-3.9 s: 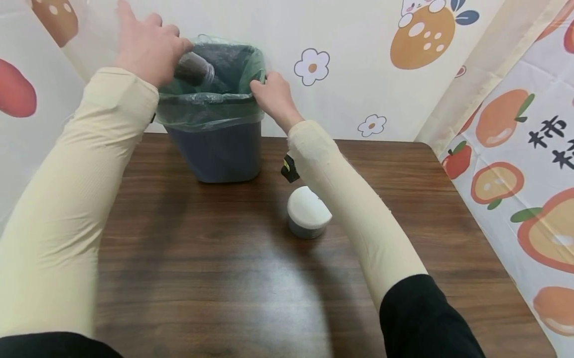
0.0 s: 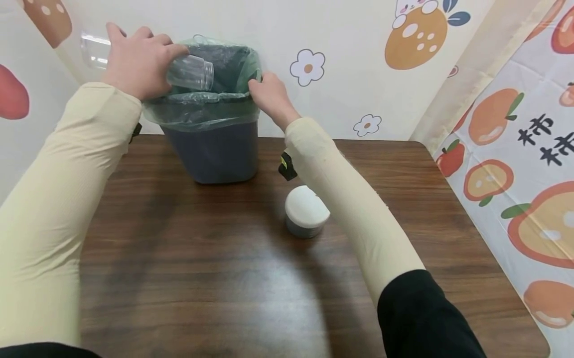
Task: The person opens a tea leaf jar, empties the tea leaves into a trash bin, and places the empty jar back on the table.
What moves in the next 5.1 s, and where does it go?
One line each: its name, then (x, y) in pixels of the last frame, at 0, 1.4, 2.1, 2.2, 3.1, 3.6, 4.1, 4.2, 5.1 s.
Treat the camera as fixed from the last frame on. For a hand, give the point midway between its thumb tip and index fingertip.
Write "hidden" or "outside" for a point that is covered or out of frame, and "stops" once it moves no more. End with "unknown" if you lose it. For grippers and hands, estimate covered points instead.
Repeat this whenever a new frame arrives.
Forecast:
tall clear plastic jar: (181, 71) (180, 68) (187, 60) (197, 67) (253, 173) (255, 198) (253, 208) (254, 208) (273, 207)
small translucent screw cap: hidden hidden (358, 206) (358, 206) (358, 206) (360, 206) (359, 199) (353, 189) (311, 202)
left hand: (170, 61) (172, 61) (186, 56) (199, 62) (259, 173) (257, 201) (258, 211) (259, 211) (279, 211)
right hand: (254, 82) (252, 81) (313, 96) (325, 106) (361, 188) (356, 204) (354, 197) (349, 188) (306, 203)

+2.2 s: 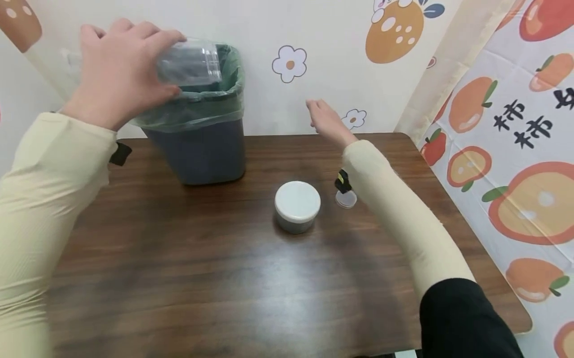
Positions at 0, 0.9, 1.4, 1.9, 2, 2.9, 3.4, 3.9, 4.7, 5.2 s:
tall clear plastic jar: (176, 65) (240, 171) (243, 197) (242, 207) (243, 207) (263, 205) stops
small translucent screw cap: (346, 199) (346, 199) (349, 199) (347, 192) (341, 182) (299, 196) stops
left hand: (177, 60) (246, 171) (246, 199) (248, 210) (249, 209) (269, 208) (274, 204) stops
right hand: (309, 102) (349, 182) (345, 198) (343, 191) (337, 182) (295, 198) (294, 192) (295, 186) (300, 198) (298, 193)

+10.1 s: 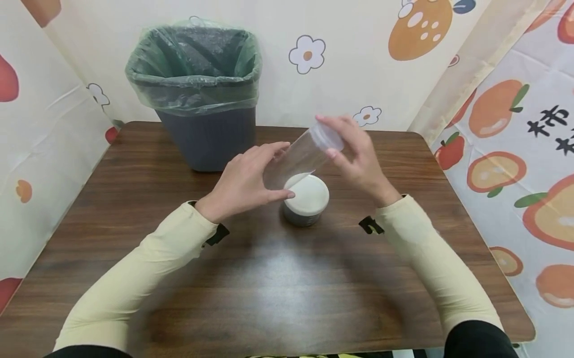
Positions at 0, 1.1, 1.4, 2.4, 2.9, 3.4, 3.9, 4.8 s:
tall clear plastic jar: (294, 162) (392, 142) (389, 150) (387, 156) stops
small translucent screw cap: (327, 137) (415, 114) (407, 125) (403, 132) stops
short wide jar of dark tea leaves: (304, 216) (304, 216) (304, 216) (307, 216) (307, 215) (297, 211) (293, 194) (291, 193)
wide white jar lid: (306, 194) (306, 194) (306, 194) (306, 194) (306, 194) (304, 195) (305, 176) (305, 178)
left hand: (290, 170) (300, 197) (299, 198) (300, 198) (300, 198) (297, 199) (301, 187) (299, 189)
right hand: (323, 133) (412, 112) (406, 124) (406, 126) (308, 167) (292, 196) (293, 173) (294, 174)

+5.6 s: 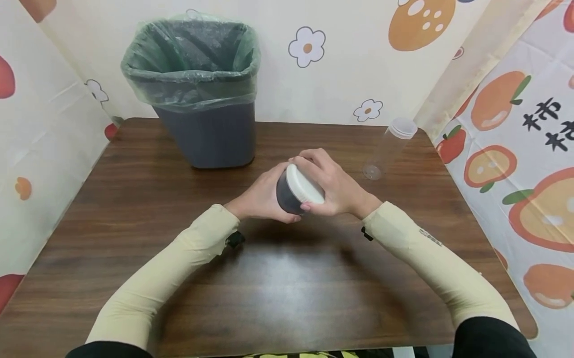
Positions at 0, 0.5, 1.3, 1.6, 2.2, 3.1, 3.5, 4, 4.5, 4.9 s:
right hand: (296, 185) (297, 168) (293, 185) (295, 181) (294, 175) (296, 168) (296, 171) (293, 182) (294, 180) (297, 174)

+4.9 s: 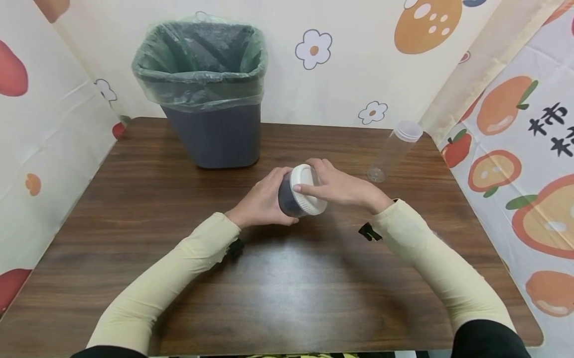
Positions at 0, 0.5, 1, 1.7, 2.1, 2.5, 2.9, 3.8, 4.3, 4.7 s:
wide white jar lid: (308, 189) (305, 192) (305, 192) (309, 191) (308, 193) (311, 186) (309, 189) (307, 193) (319, 186) (331, 178)
right hand: (302, 175) (299, 192) (297, 192) (303, 183) (305, 195) (308, 159) (304, 181) (308, 196) (319, 188) (330, 180)

